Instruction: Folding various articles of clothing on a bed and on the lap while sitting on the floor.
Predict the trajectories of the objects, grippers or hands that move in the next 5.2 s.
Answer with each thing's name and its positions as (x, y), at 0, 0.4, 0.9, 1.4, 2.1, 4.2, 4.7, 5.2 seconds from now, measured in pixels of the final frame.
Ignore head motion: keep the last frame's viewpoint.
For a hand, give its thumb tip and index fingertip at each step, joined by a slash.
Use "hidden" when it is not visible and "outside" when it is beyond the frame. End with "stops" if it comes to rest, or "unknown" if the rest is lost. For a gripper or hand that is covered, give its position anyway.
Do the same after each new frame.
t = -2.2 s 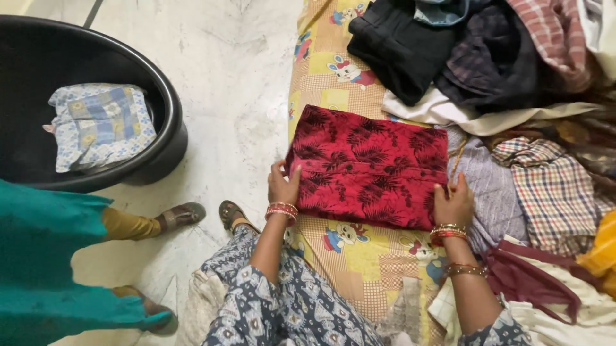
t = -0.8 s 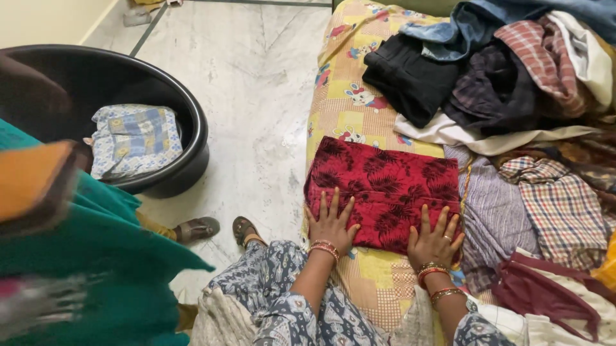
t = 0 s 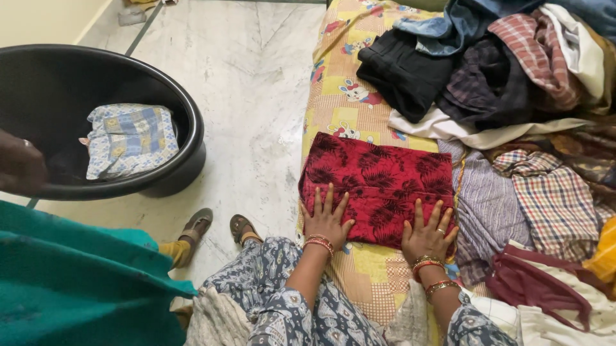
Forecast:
left hand: (354, 221)/(347, 193) (353, 220)/(346, 191) (345, 210)/(341, 185) (319, 158)/(318, 139) (299, 174)/(294, 153) unknown
right hand: (406, 222)/(420, 198) (405, 221)/(419, 197) (405, 225)/(420, 200) (480, 183)/(488, 166) (355, 224)/(371, 195) (365, 217)/(379, 191) stops

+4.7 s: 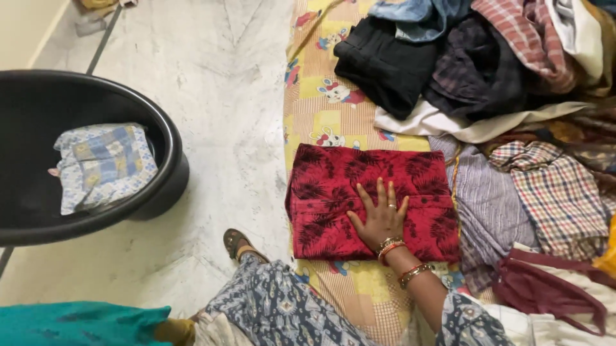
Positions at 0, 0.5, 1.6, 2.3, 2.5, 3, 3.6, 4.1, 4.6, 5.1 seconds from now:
red leaf-print shirt: (372, 204) (372, 204) (372, 204) (359, 188) (355, 191) (354, 154) (377, 182) (375, 189) (373, 190) (372, 207)
right hand: (348, 214)/(359, 185) (346, 211)/(357, 183) (376, 191)/(385, 167) (418, 203)/(438, 194) (395, 196)/(402, 187) (384, 221)/(364, 219) (407, 237)/(406, 238) (397, 187)/(404, 164) (397, 238)/(385, 236) (378, 227)/(359, 216)

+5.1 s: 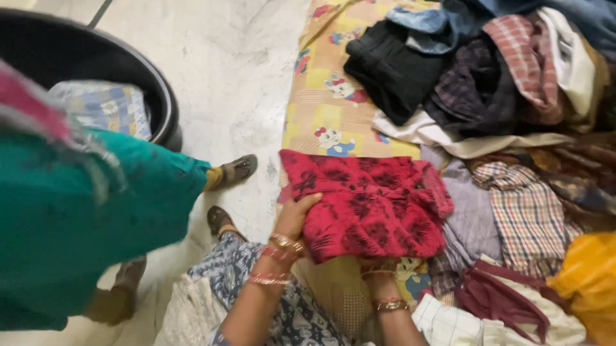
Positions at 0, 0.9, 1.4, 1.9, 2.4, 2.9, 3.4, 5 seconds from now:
red leaf-print shirt: (366, 205) (369, 223) (375, 215) (369, 210) (365, 212) (378, 211) (381, 211) (380, 207)
left hand: (317, 193)/(319, 183) (306, 218)/(307, 209) (295, 219)/(299, 207) (298, 215)/(297, 208) (294, 216)/(294, 209) (300, 208)/(298, 197) (318, 201)/(298, 193) (321, 202)/(300, 194)
right hand: (370, 225)/(351, 212) (449, 228)/(425, 218) (439, 225)/(425, 215) (424, 228)/(418, 223) (418, 226)/(409, 221) (441, 239)/(429, 231) (444, 248)/(444, 238) unknown

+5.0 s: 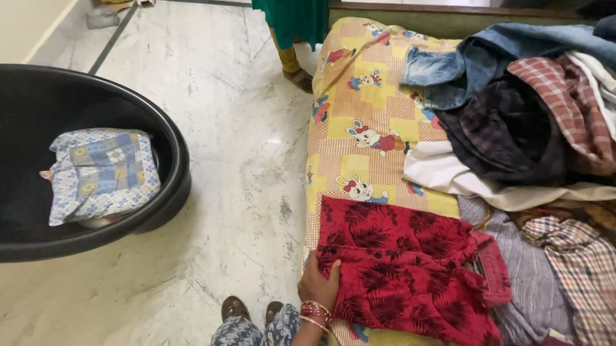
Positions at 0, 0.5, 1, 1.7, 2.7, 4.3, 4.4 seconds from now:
red leaf-print shirt: (404, 269) (393, 266) (427, 53) (405, 88) stops
white shirt: (472, 185) (472, 185) (472, 185) (472, 185) (519, 204) (381, 284) (388, 305)
left hand: (337, 261)/(314, 249) (334, 254)/(336, 240) (337, 45)/(333, 31) (346, 147)/(350, 116) outside/(348, 312) unknown

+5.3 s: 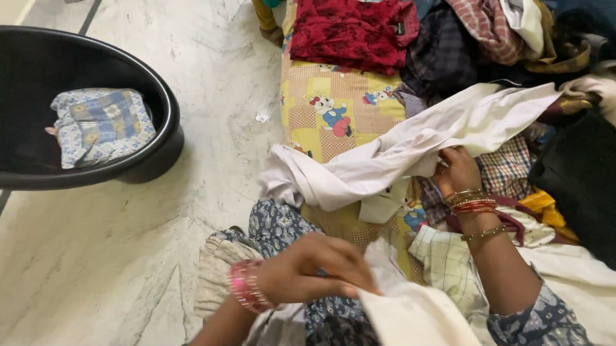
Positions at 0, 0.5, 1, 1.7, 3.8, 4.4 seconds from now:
white shirt: (399, 154) (386, 155) (344, 182) (327, 166) (367, 92) (262, 217)
left hand: (354, 300)/(367, 294) (349, 190)/(329, 173) (262, 204)/(262, 187) (352, 218)/(357, 161) (230, 84)/(223, 84) (219, 193)/(215, 175)
right hand: (444, 145)/(440, 134) (337, 198)/(343, 167) (390, 193)/(411, 150) (399, 163)/(393, 157) (534, 115)/(528, 101) (338, 201)/(328, 173)

